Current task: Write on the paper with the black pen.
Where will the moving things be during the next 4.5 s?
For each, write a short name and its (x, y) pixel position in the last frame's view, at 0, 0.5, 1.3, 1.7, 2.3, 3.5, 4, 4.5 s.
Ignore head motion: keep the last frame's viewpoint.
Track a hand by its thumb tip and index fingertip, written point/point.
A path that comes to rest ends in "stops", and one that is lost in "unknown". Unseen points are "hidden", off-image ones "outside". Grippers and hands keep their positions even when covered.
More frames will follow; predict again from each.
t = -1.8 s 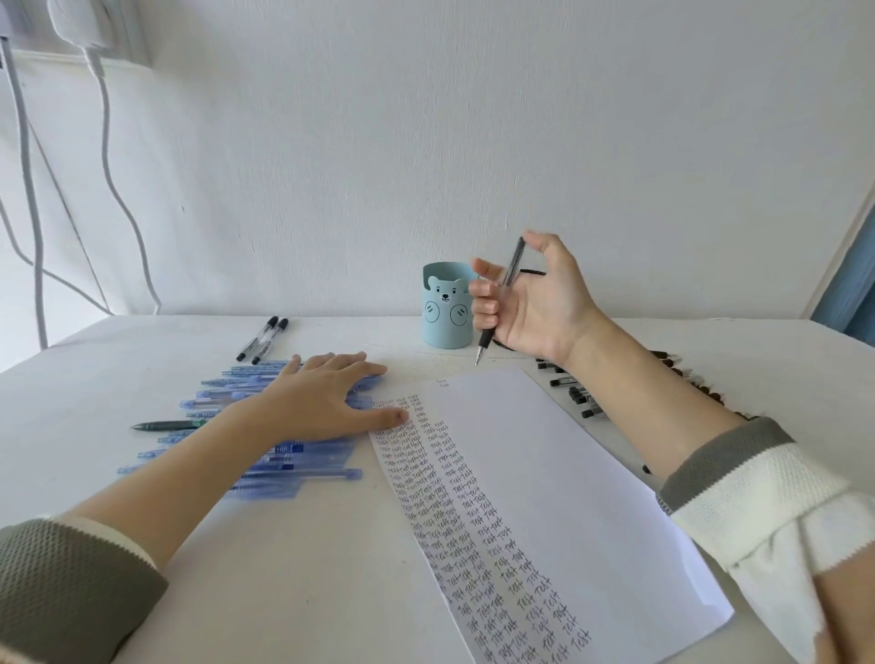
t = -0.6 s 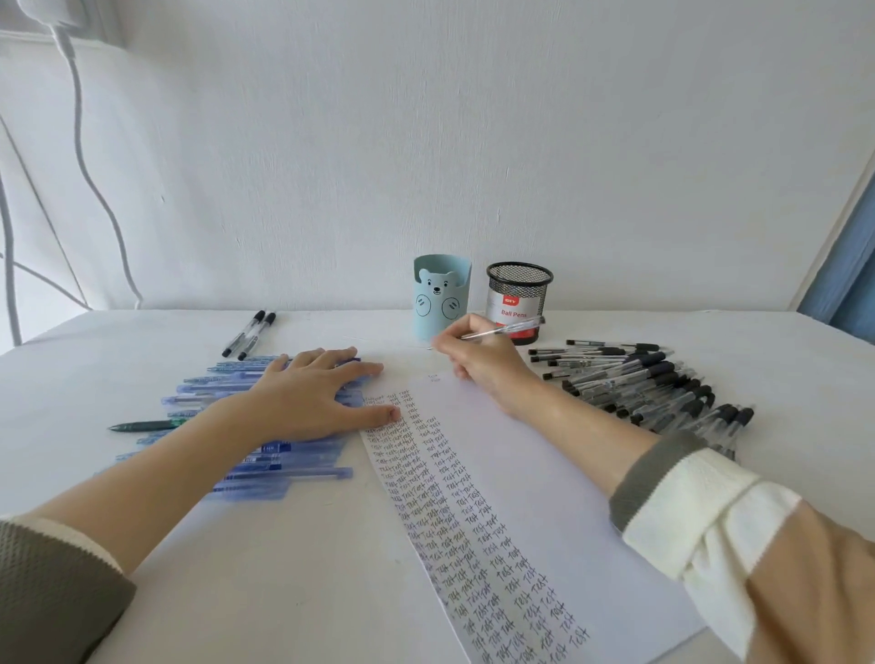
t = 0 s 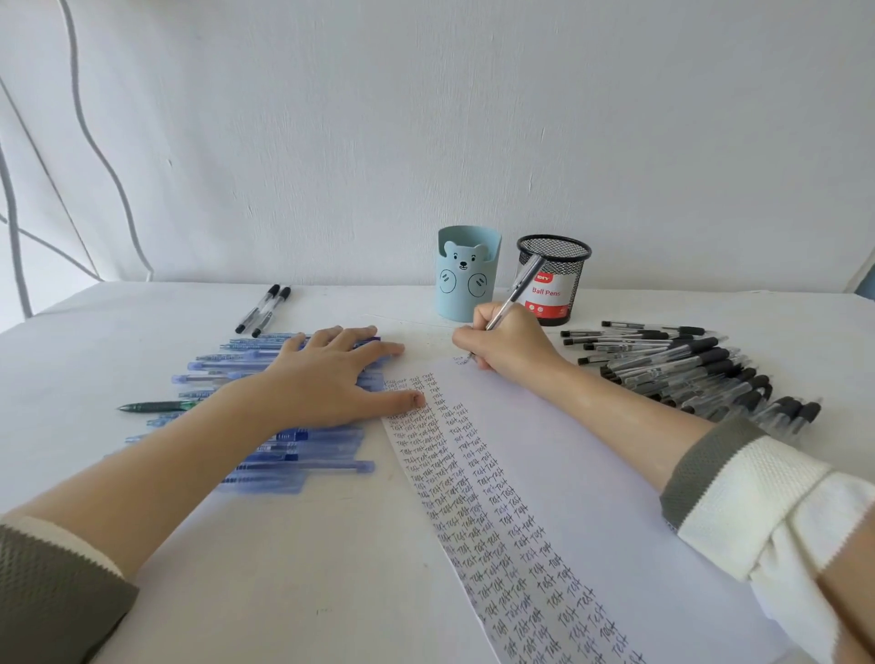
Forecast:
black pen with clear barrel: (505, 307) (500, 311) (503, 310) (504, 309) (527, 284) (475, 366) (365, 293) (286, 292)
black pen with clear barrel: (652, 327) (652, 327) (652, 327) (652, 327) (652, 327) hidden (647, 305) hidden
left hand: (419, 397)/(406, 345) (419, 396)/(407, 345) (419, 396)/(407, 345) (418, 396)/(406, 344) (417, 397)/(407, 346) (448, 379)/(451, 364) (337, 306)/(335, 301) (286, 308)/(267, 307)
right hand: (462, 338)/(482, 345) (456, 343)/(480, 349) (463, 341)/(486, 346) (464, 341)/(487, 345) (470, 299)/(482, 319) (625, 308)/(617, 296) (640, 307)/(625, 290) (508, 210)/(541, 258)

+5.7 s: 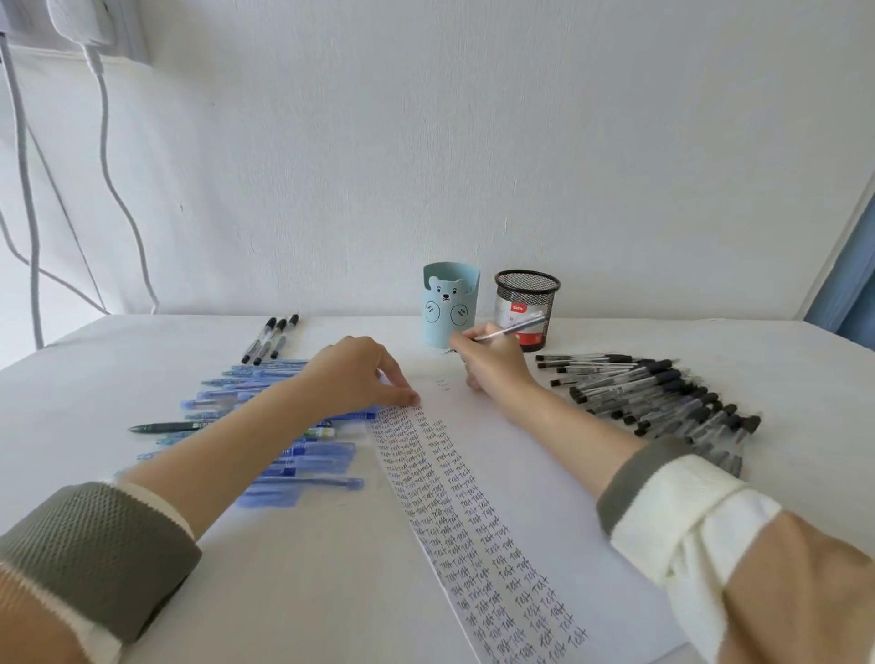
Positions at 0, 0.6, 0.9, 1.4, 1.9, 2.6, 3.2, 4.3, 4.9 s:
black pen with clear barrel: (498, 333) (482, 340) (483, 340) (481, 342) (482, 341) (484, 341) (485, 340) (478, 308) (465, 402)
left hand: (425, 400)/(411, 395) (426, 400)/(414, 395) (419, 396)/(401, 362) (417, 396)/(387, 359) (419, 399)/(386, 360) (420, 399)/(387, 359) (419, 400)/(386, 360) (422, 398)/(386, 361) (430, 366)/(422, 352)
right hand: (450, 344)/(458, 344) (444, 367)/(459, 379) (443, 365)/(455, 377) (441, 371)/(456, 381) (443, 370)/(457, 381) (446, 369)/(462, 380) (449, 369)/(463, 377) (467, 305)/(454, 294) (490, 352)/(502, 359)

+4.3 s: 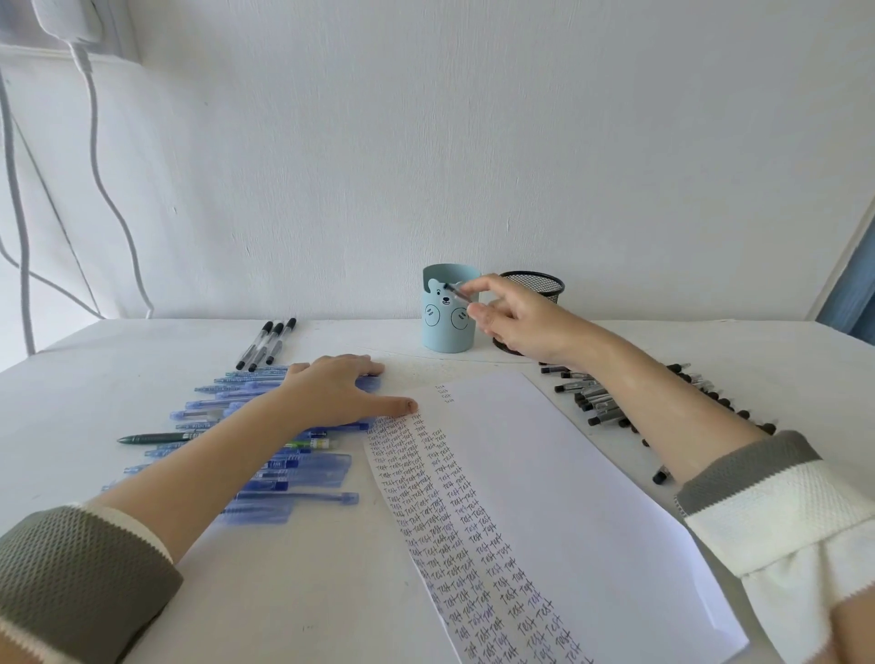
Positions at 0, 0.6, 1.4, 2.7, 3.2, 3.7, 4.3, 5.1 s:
black pen with clear barrel: (479, 312) (465, 409) (320, 319) (281, 341) (283, 349) stops
black pen with clear barrel: hidden hidden (573, 335) (520, 292) (491, 257) (491, 349) (512, 365) (487, 352)
left hand: (421, 406)/(385, 366) (429, 373)/(421, 357) (320, 319)/(308, 316) (279, 346)/(276, 356) (437, 402)/(432, 395) stops
right hand: (467, 309)/(454, 298) (492, 357)/(505, 365) (558, 329)/(543, 330) (476, 238)/(479, 273) (473, 252)/(447, 265) (459, 342)/(464, 346) (449, 375)/(470, 391) (442, 379)/(463, 393)

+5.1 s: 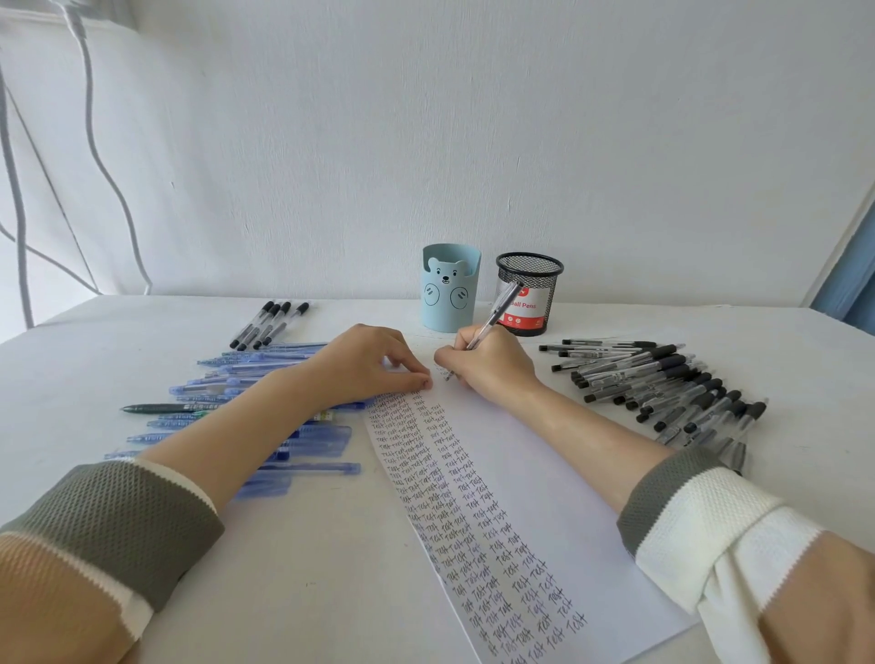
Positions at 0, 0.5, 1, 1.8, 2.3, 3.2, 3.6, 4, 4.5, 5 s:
black pen with clear barrel: (485, 330) (489, 329) (488, 329) (495, 327) (519, 297) (468, 381) (468, 424) (392, 272) (305, 303) (299, 309)
black pen with clear barrel: hidden hidden hidden hidden hidden hidden hidden hidden (592, 282) (531, 281)
left hand: (430, 380)/(430, 375) (430, 380)/(430, 377) (435, 379)/(430, 378) (434, 382)/(428, 377) (433, 381)/(429, 378) (418, 356)/(419, 357) (457, 400)/(464, 380) (392, 279)/(400, 271) (310, 299)/(308, 301) (314, 307)/(304, 303)
right hand: (441, 357)/(461, 370) (446, 354)/(465, 369) (448, 357)/(466, 368) (455, 348)/(464, 365) (514, 275)/(489, 285) (460, 396)/(453, 379) (506, 328)/(510, 338) (590, 341)/(574, 337) (570, 270)/(562, 264) (504, 258)/(513, 274)

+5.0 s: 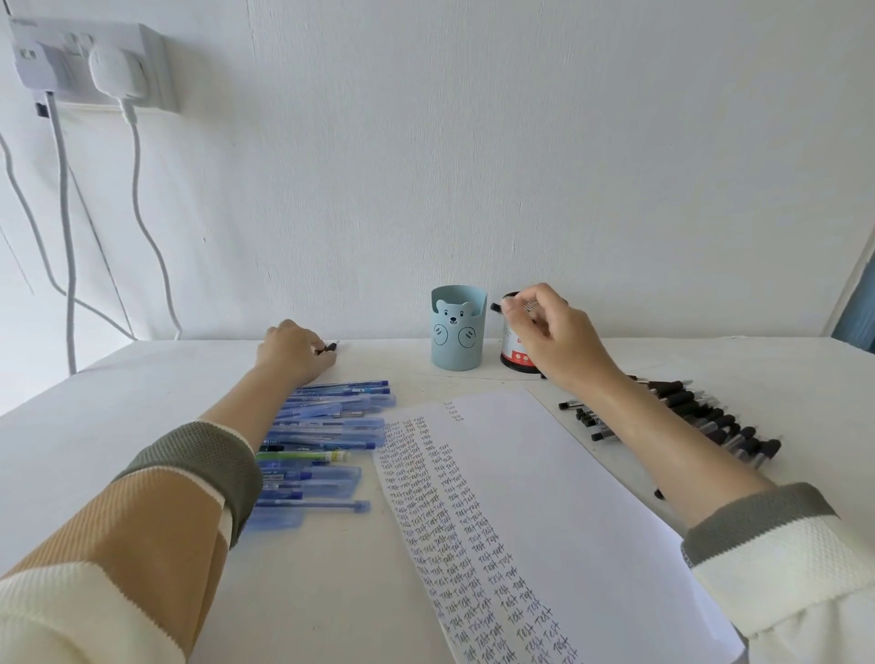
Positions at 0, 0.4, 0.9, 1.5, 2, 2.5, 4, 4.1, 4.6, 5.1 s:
black pen with clear barrel: (532, 323) (543, 342) (532, 299) (493, 367) (490, 370) (490, 370) (506, 363) (506, 352) (497, 332) (484, 377)
left hand: (330, 349)/(320, 344) (310, 356)/(306, 355) (338, 333)/(333, 325) (440, 416)/(438, 407) (438, 417)/(437, 407) (438, 417)/(438, 407) (438, 417)/(437, 407) (438, 416)/(437, 408) (438, 417)/(437, 407) (429, 397)/(432, 397)
right hand: (505, 302)/(514, 316) (523, 275)/(510, 306) (528, 280)/(481, 293) (449, 383)/(470, 400) (453, 396)/(473, 408) (453, 398)/(472, 410) (471, 375)/(475, 403) (466, 364)/(473, 381) (490, 332)/(474, 341) (485, 374)/(467, 369)

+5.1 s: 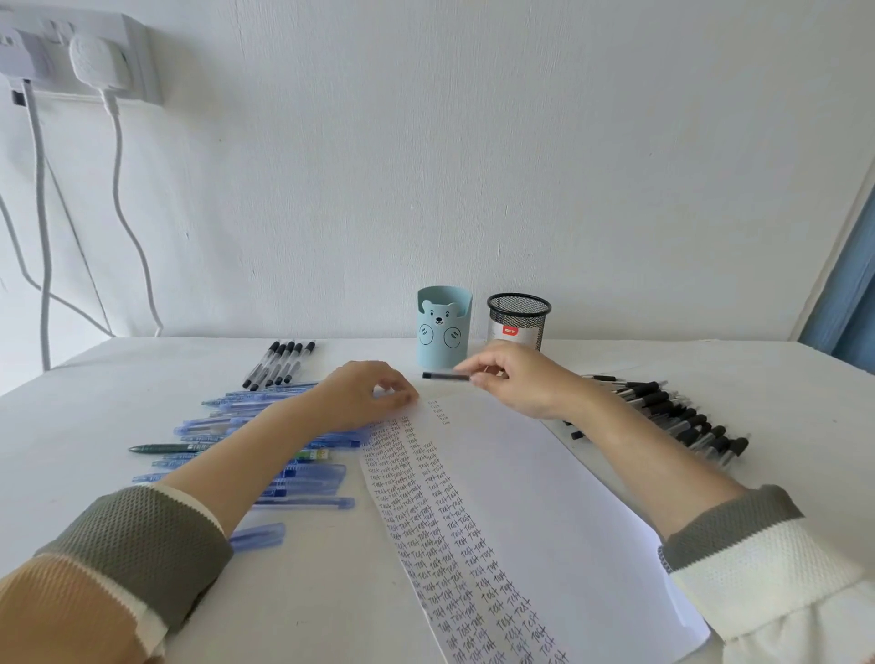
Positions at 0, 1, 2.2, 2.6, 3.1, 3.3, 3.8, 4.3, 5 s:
black pen with clear barrel: (469, 376) (302, 349) hidden (307, 363) stops
black pen with clear barrel: hidden (569, 377) (474, 361) (484, 373) stops
left hand: (414, 396)/(417, 396) (306, 361)/(296, 356) (381, 369)/(377, 371) (418, 419)/(415, 403) stops
right hand: (470, 373)/(452, 369) (583, 375)/(569, 371) (497, 308)/(429, 359) (438, 368)/(465, 375) (442, 385)/(465, 398) (448, 391)/(470, 399) (446, 392)/(465, 401) (446, 393)/(460, 402) (451, 391)/(469, 400)

